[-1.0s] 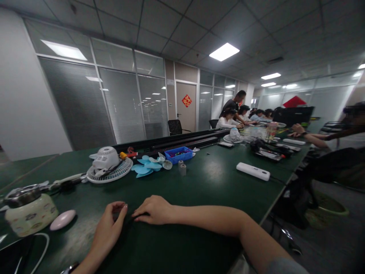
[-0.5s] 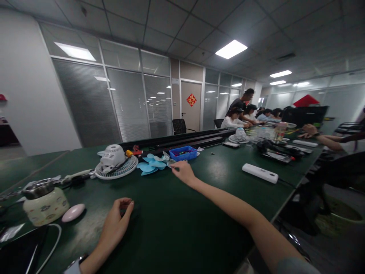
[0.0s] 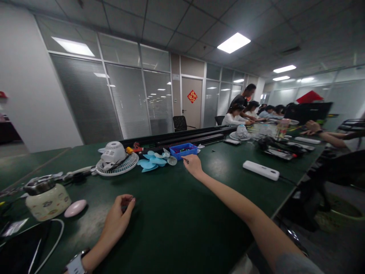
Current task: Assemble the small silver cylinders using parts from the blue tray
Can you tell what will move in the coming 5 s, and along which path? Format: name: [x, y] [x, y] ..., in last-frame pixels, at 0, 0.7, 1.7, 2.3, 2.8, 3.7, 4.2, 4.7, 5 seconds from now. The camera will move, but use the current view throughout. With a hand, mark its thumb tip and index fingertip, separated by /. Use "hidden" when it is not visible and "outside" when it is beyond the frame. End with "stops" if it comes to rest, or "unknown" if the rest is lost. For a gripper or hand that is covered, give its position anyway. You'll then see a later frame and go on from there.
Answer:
small silver cylinder: [188, 165] [188, 165] [188, 165] [187, 163] [188, 161] [161, 190] [160, 193] [171, 174] [181, 163]
tiny dark metal part: hidden hidden hidden hidden hidden hidden [146, 194] [145, 203] [144, 208]
left hand: [136, 198]/[132, 198] [136, 199]/[132, 198] [137, 200]/[133, 199] [137, 199]/[133, 199] [137, 200]/[133, 199] [157, 193]/[157, 186] [147, 195]/[142, 189] [146, 207]/[144, 197] [141, 203]/[143, 198]
right hand: [185, 161]/[181, 158] [188, 162]/[185, 159] [189, 160]/[187, 159] [185, 166]/[186, 161] [186, 163]/[189, 156] [161, 199]/[163, 191] [160, 200]/[163, 192] [170, 177]/[171, 169] [180, 162]/[181, 157]

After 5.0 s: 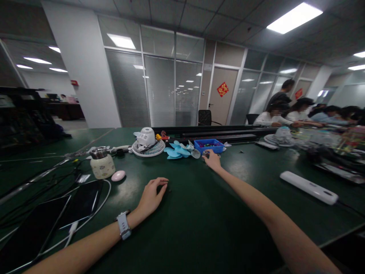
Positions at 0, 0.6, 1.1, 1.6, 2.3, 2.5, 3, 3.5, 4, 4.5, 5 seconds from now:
small silver cylinder: [218, 159] [218, 159] hidden hidden hidden [217, 158] [197, 168] [183, 178] [183, 180] [208, 159] [217, 158]
tiny dark metal part: [170, 190] [170, 190] hidden hidden hidden hidden hidden hidden [174, 179] [171, 183] [168, 187]
left hand: [167, 185]/[168, 181] [158, 181]/[161, 180] [158, 183]/[161, 180] [159, 186]/[161, 183] [159, 185]/[162, 183] [159, 185]/[161, 182] [163, 184]/[164, 180] [182, 176]/[183, 170] [174, 178]/[168, 172] [172, 190]/[169, 180] [153, 170]/[150, 171]
right hand: [204, 156]/[206, 151] [172, 189]/[170, 182] [196, 154]/[195, 154] [205, 149]/[206, 150] [211, 152]/[212, 147] [213, 159]/[217, 150] [193, 171]/[194, 160] [180, 187]/[180, 168] [179, 188]/[180, 168] [204, 162]/[208, 154] [214, 159]/[221, 148]

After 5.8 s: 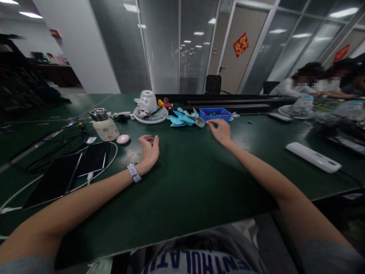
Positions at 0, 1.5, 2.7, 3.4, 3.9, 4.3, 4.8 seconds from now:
small silver cylinder: [210, 125] [210, 125] [210, 129] [190, 144] [187, 146] [188, 146] [201, 133]
tiny dark metal part: hidden hidden hidden hidden [176, 143] [176, 154] [176, 152]
left hand: [156, 136]/[149, 137] [158, 137]/[152, 137] [160, 139]/[153, 138] [188, 143]/[188, 141] [177, 144]/[176, 142] [176, 153]/[175, 151] [174, 149]/[173, 144]
right hand: [207, 123]/[206, 122] [223, 121]/[223, 121] [202, 130]/[206, 127] [187, 151]/[188, 145] [186, 151]/[188, 144] [185, 154]/[189, 145] [196, 136]/[201, 137]

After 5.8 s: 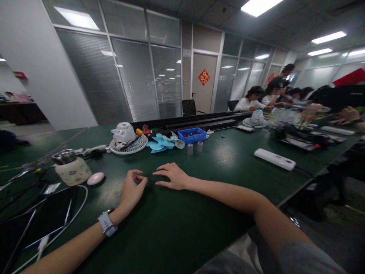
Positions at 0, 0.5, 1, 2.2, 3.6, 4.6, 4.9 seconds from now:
small silver cylinder: [190, 149] [190, 149] [190, 149] [190, 149] [160, 172] [159, 179] [157, 180]
tiny dark metal part: [157, 183] [157, 185] hidden hidden hidden hidden [149, 184]
left hand: [145, 177]/[140, 173] [146, 177]/[141, 173] [146, 178]/[142, 173] [147, 178]/[144, 175] [146, 179]/[143, 174] [157, 173]/[157, 172] [148, 183]/[149, 181]
right hand: [158, 184]/[154, 174] [159, 187]/[156, 184] [191, 146]/[190, 144] [189, 145]/[188, 142] [157, 179]/[158, 164] [156, 188]/[157, 174] [155, 188]/[159, 176]

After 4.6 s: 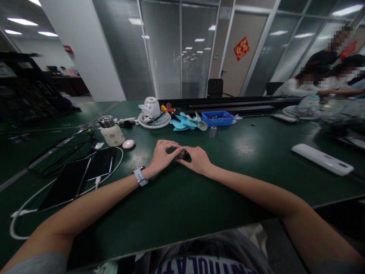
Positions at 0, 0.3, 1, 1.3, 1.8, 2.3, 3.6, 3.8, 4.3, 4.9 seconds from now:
small silver cylinder: [182, 154] [181, 154] [236, 132] [241, 133] stops
small silver cylinder: [213, 132] [213, 132] [213, 132] [213, 132] [213, 132] [213, 132] [205, 135] [180, 157] [175, 163] [173, 164]
left hand: [181, 148]/[180, 147] [172, 156]/[173, 154] [169, 152]/[170, 148] [169, 153]/[170, 150] [164, 149]/[160, 143] [166, 150]/[162, 144] [167, 152]/[163, 144] [172, 155]/[170, 145] [176, 159]/[170, 145] [169, 166]/[168, 154]
right hand: [178, 161]/[180, 150] [178, 161]/[181, 151] [231, 133]/[235, 132] [236, 136]/[242, 134] [183, 164]/[176, 154] [200, 148]/[196, 145] [200, 137]/[204, 128] [179, 165]/[177, 146] [172, 173]/[175, 153] [172, 176]/[170, 160]

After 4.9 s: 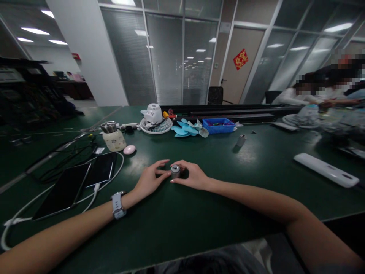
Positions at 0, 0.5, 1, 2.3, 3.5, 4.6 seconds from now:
small silver cylinder: [241, 140] [241, 140] [241, 140] [241, 140] [182, 165] [200, 147]
small silver cylinder: [175, 172] [262, 140] hidden [267, 145] stops
left hand: [170, 174]/[170, 161] [166, 167]/[165, 157] [158, 161]/[149, 151] [161, 162]/[151, 152] [170, 170]/[165, 154] [170, 169]/[167, 155]
right hand: [173, 184]/[172, 167] [254, 141]/[262, 136] [242, 137]/[255, 125] [268, 138]/[269, 138] [180, 175]/[178, 151] [196, 153]/[197, 140]

